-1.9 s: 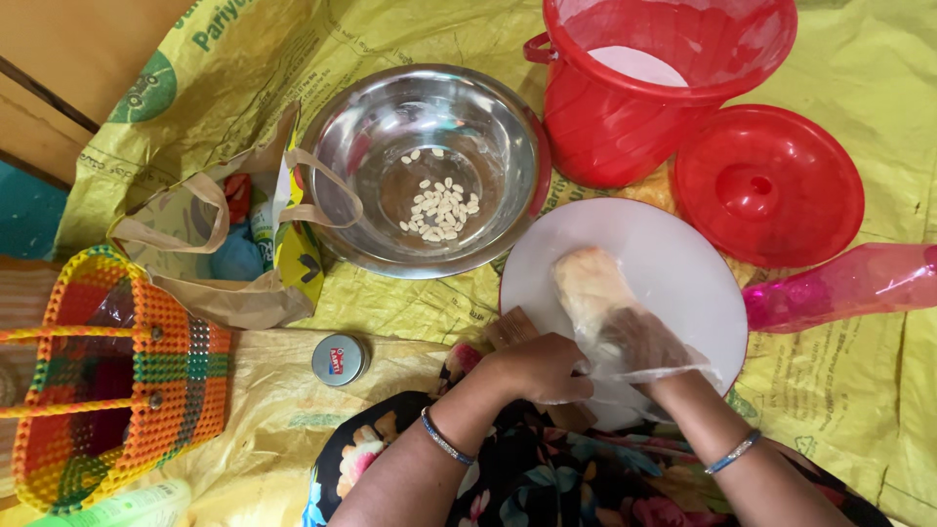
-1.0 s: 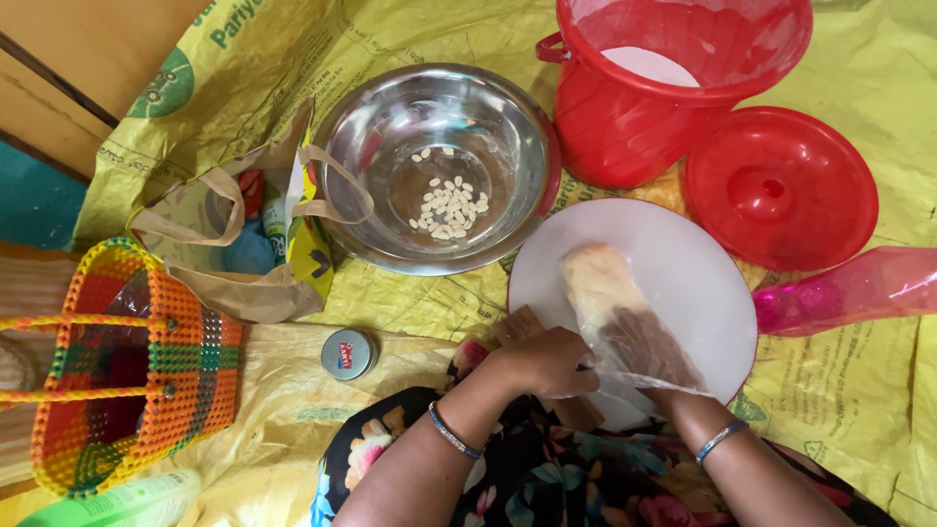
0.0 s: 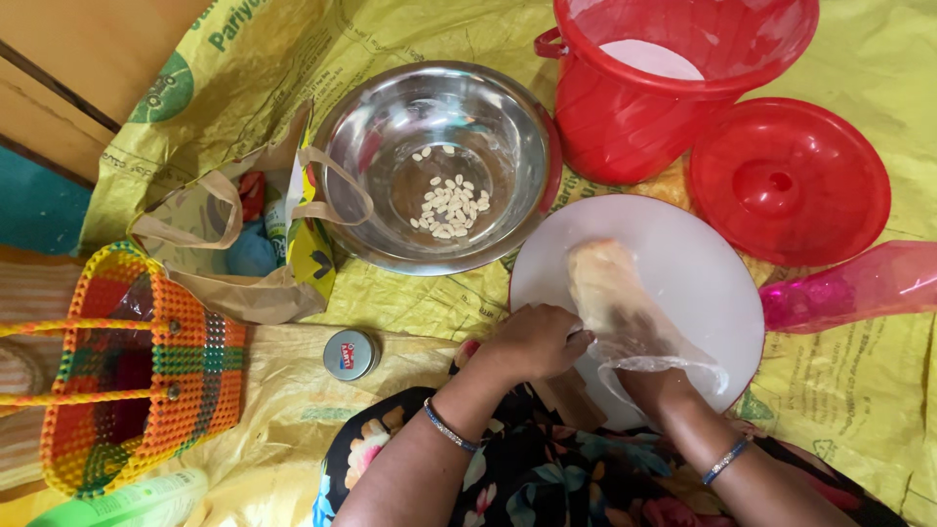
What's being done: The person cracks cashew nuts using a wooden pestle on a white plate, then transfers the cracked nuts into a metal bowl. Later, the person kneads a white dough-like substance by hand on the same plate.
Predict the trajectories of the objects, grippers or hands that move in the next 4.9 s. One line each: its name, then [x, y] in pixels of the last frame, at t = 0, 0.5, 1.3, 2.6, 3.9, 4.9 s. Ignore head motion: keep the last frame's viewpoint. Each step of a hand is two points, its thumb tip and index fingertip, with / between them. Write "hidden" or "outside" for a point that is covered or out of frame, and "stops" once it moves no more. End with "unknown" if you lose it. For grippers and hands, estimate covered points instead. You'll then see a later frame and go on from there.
left hand: [589, 338]/[571, 343] [572, 338]/[553, 337] [553, 351]/[541, 339] [583, 351]/[599, 296] [577, 345]/[602, 299] [599, 293]/[604, 274]
right hand: [625, 351]/[611, 328] [629, 346]/[615, 326] [609, 351]/[601, 333] [616, 343]/[608, 309] [608, 344]/[591, 330] [719, 338]/[695, 275]

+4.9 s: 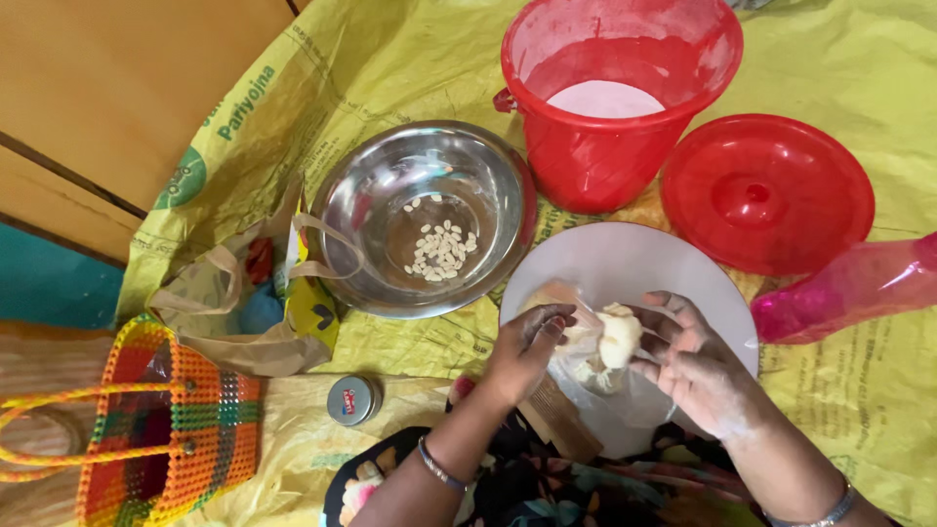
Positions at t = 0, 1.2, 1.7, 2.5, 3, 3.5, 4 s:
clear plastic bag of dough: [574, 334] [603, 329] [732, 198] [725, 211] stops
lump of white dough: [619, 337] [538, 339] [528, 305] [542, 325] [547, 361] [654, 343] [548, 343]
left hand: [563, 322]/[572, 303] [569, 331]/[565, 324] [547, 314]/[549, 296] [552, 299]/[563, 291] [498, 292]/[518, 266] [634, 341]/[614, 295] [495, 277]/[491, 257]
right hand: [667, 355]/[648, 296] [653, 321]/[644, 322] [757, 192]/[765, 176] [611, 311]/[620, 287] [584, 348]/[553, 319] [692, 271]/[639, 259] [595, 328]/[544, 306]

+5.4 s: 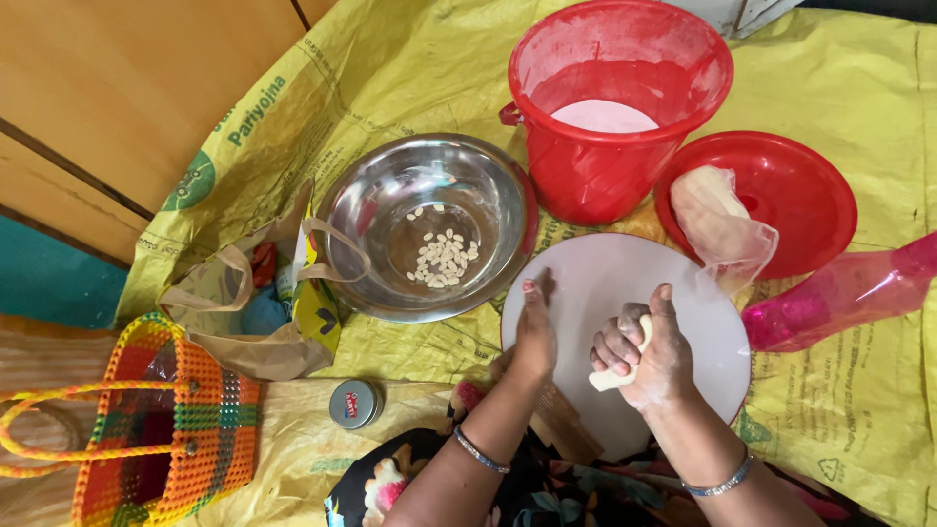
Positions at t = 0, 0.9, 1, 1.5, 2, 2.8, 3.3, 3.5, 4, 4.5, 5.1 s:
lump of white dough: [622, 359] [566, 334] [564, 336] [555, 328] [594, 359] [606, 362] [575, 347] [596, 340] [618, 332] [552, 322] [553, 346]
left hand: [522, 282]/[546, 267] [548, 282]/[578, 318] [535, 280]/[571, 331] [511, 276]/[566, 327] [556, 324]/[583, 297] [570, 345]/[612, 358] [508, 294]/[492, 261] [494, 284]/[508, 258] [522, 288]/[563, 283] [512, 281]/[565, 289] [523, 278]/[545, 318]
right hand: [676, 288]/[644, 342] [678, 281]/[633, 262] [677, 279]/[636, 264] [667, 282]/[627, 273] [635, 310]/[586, 291] [642, 305]/[604, 270] [568, 321]/[560, 303] [612, 299]/[593, 298] [660, 275]/[612, 308] [651, 284]/[606, 264] [667, 274]/[623, 268]

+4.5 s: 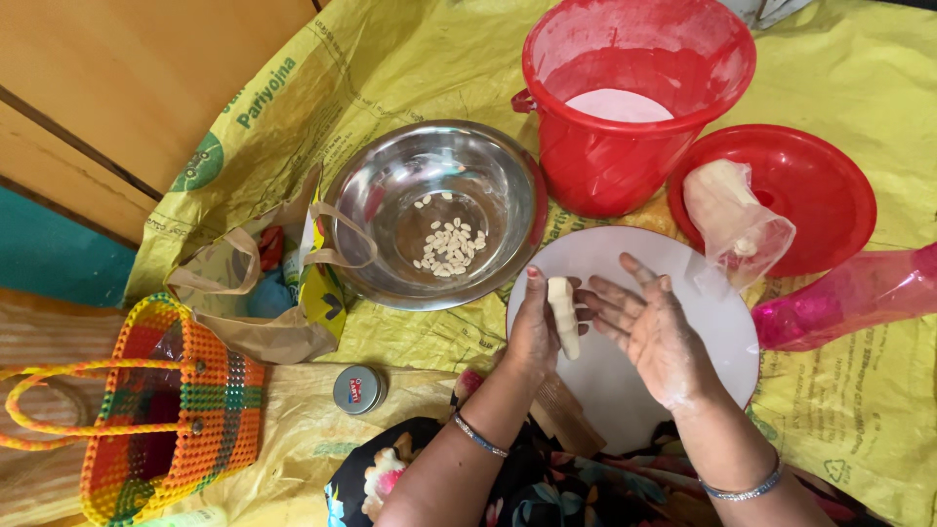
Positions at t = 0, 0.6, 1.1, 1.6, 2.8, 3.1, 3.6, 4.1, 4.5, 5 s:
lump of white dough: [564, 316] [564, 340] [596, 347] [578, 348] [651, 373] [588, 363] [599, 374] [622, 391] [555, 349] [613, 347]
left hand: [525, 273]/[578, 284] [536, 271]/[557, 312] [526, 294]/[619, 294] [535, 316]/[561, 279] [638, 416]/[614, 324] [553, 329]/[560, 287] [586, 367]/[572, 295] [686, 448]/[644, 337] [530, 284]/[487, 230] [590, 332]/[585, 286]
right hand: [669, 281]/[622, 259] [685, 271]/[639, 264] [661, 288]/[614, 276] [616, 333]/[569, 320] [699, 293]/[645, 267] [621, 353]/[586, 279] [639, 347]/[600, 282] [669, 300]/[591, 289] [617, 343]/[536, 323] [657, 313]/[600, 283]

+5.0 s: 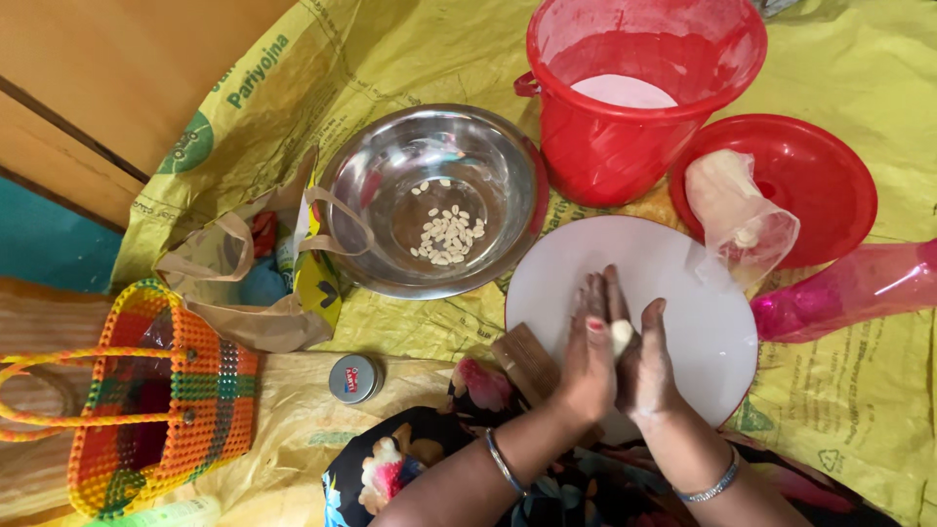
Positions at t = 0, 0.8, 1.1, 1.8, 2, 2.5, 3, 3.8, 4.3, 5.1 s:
lump of white dough: [621, 338] [579, 337] [556, 317] [583, 327] [586, 328] [627, 330] [548, 281] [635, 334] [577, 332] [602, 339]
short strip of white dough: hidden hidden hidden hidden hidden hidden [655, 317] [682, 338] stops
left hand: [599, 323]/[591, 276] [521, 283]/[602, 272] [483, 279]/[578, 253] [593, 345]/[595, 338] [586, 345]/[584, 333] [584, 312]/[622, 295] [582, 278]/[562, 276] [614, 326]/[633, 300] [532, 283]/[539, 242] [566, 314]/[564, 258]
right hand: [667, 305]/[607, 273] [630, 302]/[604, 271] [560, 350]/[578, 307] [613, 349]/[597, 317] [608, 342]/[610, 333] [645, 327]/[622, 352] [664, 324]/[653, 310] [671, 281]/[634, 262] [631, 323]/[577, 285] [644, 308]/[582, 278]

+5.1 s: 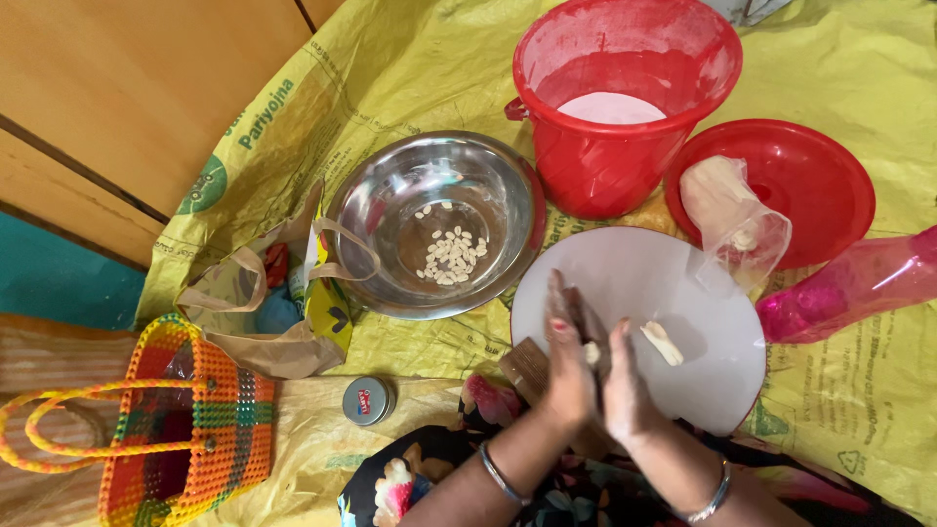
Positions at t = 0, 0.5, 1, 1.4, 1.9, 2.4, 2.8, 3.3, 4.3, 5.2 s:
lump of white dough: [590, 353] [593, 348] [601, 346] [592, 334] [593, 322] [515, 282] [535, 317] [561, 329] [583, 365] hidden
small piece of white dough: hidden hidden hidden hidden hidden [637, 306] [638, 347] [641, 350] [652, 356] [652, 356]
left hand: [550, 330]/[551, 275] [557, 319]/[569, 279] [610, 348]/[608, 318] [586, 336]/[580, 323] [596, 335]/[598, 314] [530, 276]/[521, 267] [540, 280]/[537, 289] [539, 283]/[573, 313] [544, 312]/[568, 276] [587, 344]/[591, 288]
right hand: [628, 320]/[570, 294] [627, 320]/[586, 295] [619, 313]/[596, 293] [589, 353]/[585, 321] [620, 322]/[610, 318] [640, 310]/[636, 303] [637, 350]/[645, 346] [610, 301]/[600, 303] [620, 331]/[579, 301] [641, 314]/[602, 280]

